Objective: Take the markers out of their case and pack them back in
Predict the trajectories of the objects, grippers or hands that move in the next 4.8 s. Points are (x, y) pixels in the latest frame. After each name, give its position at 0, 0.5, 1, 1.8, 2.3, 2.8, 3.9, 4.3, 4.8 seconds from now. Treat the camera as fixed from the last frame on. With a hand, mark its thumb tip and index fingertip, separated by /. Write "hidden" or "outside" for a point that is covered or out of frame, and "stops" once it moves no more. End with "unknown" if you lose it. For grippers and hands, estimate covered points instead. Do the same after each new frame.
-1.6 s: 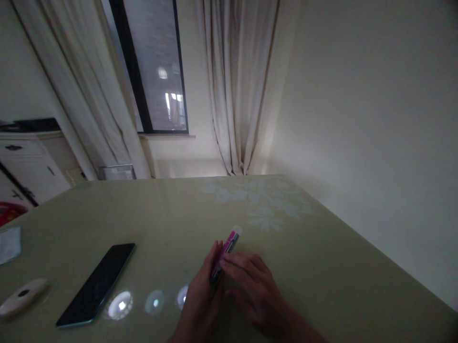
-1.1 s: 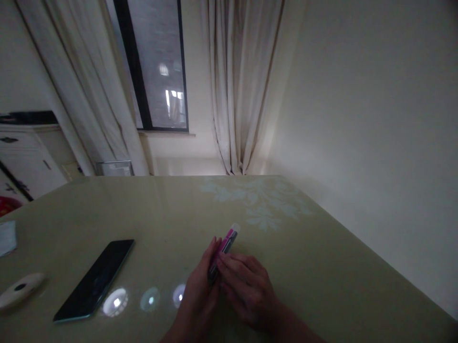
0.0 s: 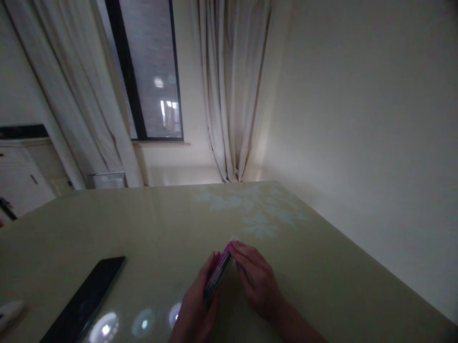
clear plastic marker case: (220, 270) (234, 277) (241, 267) (288, 239) (288, 239) (280, 238) (232, 304) (232, 310) (229, 283)
left hand: (214, 283)/(213, 256) (230, 304)/(217, 258) (209, 279)/(210, 261) (219, 284)/(222, 271) (215, 290)/(225, 292) (218, 291)/(226, 290) (234, 339)/(233, 286) (234, 322)/(242, 288) (227, 299)/(231, 274)
right hand: (241, 266)/(227, 247) (250, 248)/(242, 239) (219, 286)/(225, 261) (254, 253)/(243, 242) (246, 251)/(240, 248) (281, 231)/(279, 223) (243, 317)/(227, 280) (242, 299)/(232, 288) (249, 268)/(242, 254)

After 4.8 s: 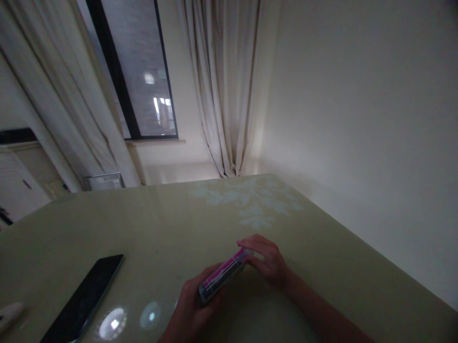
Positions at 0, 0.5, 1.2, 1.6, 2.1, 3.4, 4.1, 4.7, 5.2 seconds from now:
clear plastic marker case: (225, 273) (234, 276) (247, 265) (246, 270) (248, 269) (254, 271) stops
brown marker: hidden hidden (223, 269) (223, 269) (223, 269) (211, 269) (204, 272) (199, 256) (199, 256)
bunch of magenta and dark markers: hidden hidden (226, 269) (226, 269) (229, 271) (207, 273) (192, 261) stops
left hand: (224, 289)/(228, 265) (226, 298)/(225, 264) (216, 276)/(213, 255) (226, 302)/(229, 271) (223, 302)/(220, 262) (217, 290)/(210, 274) (189, 281)/(186, 256) (219, 296)/(222, 266) (228, 300)/(229, 285)
right hand: (245, 259)/(238, 245) (249, 238)/(239, 242) (263, 226)/(260, 223) (222, 231)/(223, 245) (215, 235)/(222, 248) (199, 245)/(207, 251) (233, 241)/(238, 243) (231, 242)/(235, 246) (227, 238)/(234, 245)

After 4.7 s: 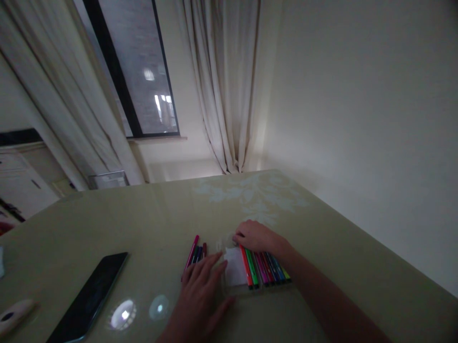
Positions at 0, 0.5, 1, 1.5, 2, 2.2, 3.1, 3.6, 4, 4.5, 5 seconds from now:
bunch of magenta and dark markers: (195, 255) (195, 255) (195, 255) (195, 255) (195, 255) (195, 255) (199, 248) (202, 253) (205, 252) (202, 247) (198, 246)
orange and green marker pair: (249, 267) (248, 267) (246, 266) (244, 267) (215, 257) (189, 243) (190, 244) (193, 247) (195, 247) (192, 246) (187, 246)
left hand: (224, 292)/(226, 263) (233, 296)/(233, 281) (233, 299)/(232, 279) (231, 294)/(229, 277) (222, 280)/(217, 257) (191, 256)/(194, 254) (189, 263)/(197, 259) (210, 277)/(211, 252) (210, 282)/(214, 256) (207, 278)/(210, 257) (208, 280)/(207, 257)
right hand: (235, 238)/(239, 243) (231, 235)/(238, 241) (230, 235)/(239, 243) (226, 243)/(236, 250) (208, 233)/(219, 245) (204, 242)/(204, 232) (189, 290)/(186, 273) (250, 223)/(248, 230) (247, 230)/(247, 239) (247, 232)/(247, 240) (242, 235)/(245, 240)

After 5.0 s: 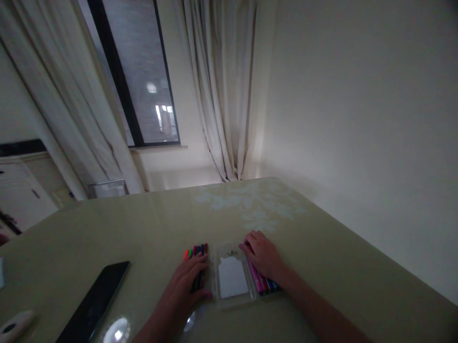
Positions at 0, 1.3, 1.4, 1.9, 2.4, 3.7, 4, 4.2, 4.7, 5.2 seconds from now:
bunch of magenta and dark markers: (199, 255) (198, 267) stops
orange and green marker pair: (188, 254) (187, 271) stops
bunch of pink, red and navy markers: (260, 278) (264, 282) (264, 280) (265, 262) (270, 261) (247, 329) (231, 300) (184, 254) (172, 262) (173, 272)
bunch of blue, lime and black markers: (275, 285) (275, 285) (275, 285) (275, 285) (275, 285) (275, 285) (275, 285) (275, 285) (272, 272) (270, 264)
left hand: (209, 291)/(208, 267) (228, 306)/(235, 293) stops
right hand: (242, 243)/(245, 248) (245, 235)/(257, 250) (245, 234)/(258, 250) (267, 220)/(271, 241) (280, 220)/(280, 242) (256, 306)/(251, 322) (237, 297)/(229, 289) (261, 227)/(260, 234) (261, 245)/(260, 245) (269, 241)/(260, 241)

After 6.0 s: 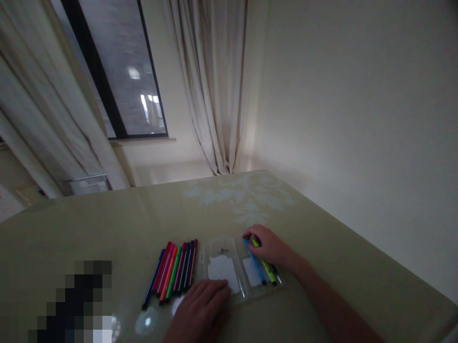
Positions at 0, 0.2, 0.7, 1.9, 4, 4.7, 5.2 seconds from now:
clear plastic marker case: (240, 271) (240, 271) (240, 270) (242, 274) (244, 270) (247, 256) (245, 258)
brown marker: (193, 264) (193, 264) (193, 264) (193, 264) (193, 264) (197, 251) (229, 251)
bunch of blue, lime and black markers: (263, 261) (262, 261) (262, 261) (267, 272) hidden (147, 272) (147, 272)
right hand: (252, 246)/(244, 239) (258, 239)/(249, 239) (260, 237)/(252, 240) (245, 245)/(253, 245) (217, 324)/(209, 285) (221, 265)/(219, 260) (233, 241)/(229, 226)

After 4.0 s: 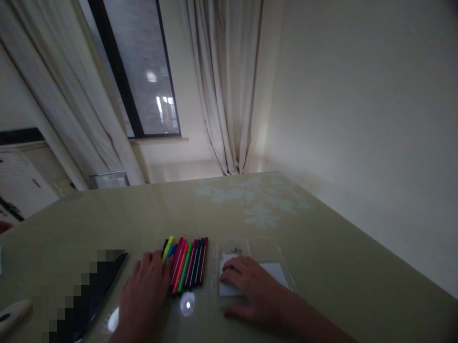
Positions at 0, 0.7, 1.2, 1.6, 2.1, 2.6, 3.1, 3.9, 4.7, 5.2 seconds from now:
clear plastic marker case: (254, 272) (257, 258) (255, 260) (259, 268) (261, 265) (261, 265) (259, 262) (296, 252) stops
brown marker: (204, 261) (208, 249) (240, 252) (242, 261) (231, 270) (230, 265) (228, 264) (224, 258) (217, 258) (220, 267)
right hand: (226, 324)/(218, 284) (231, 265)/(228, 260) (243, 243)/(239, 227) (242, 250)/(237, 232) (232, 265)/(227, 244) (232, 267)/(224, 262) (229, 271)/(223, 260) (223, 273)/(222, 253) (241, 252)/(235, 240) (250, 239)/(245, 243)

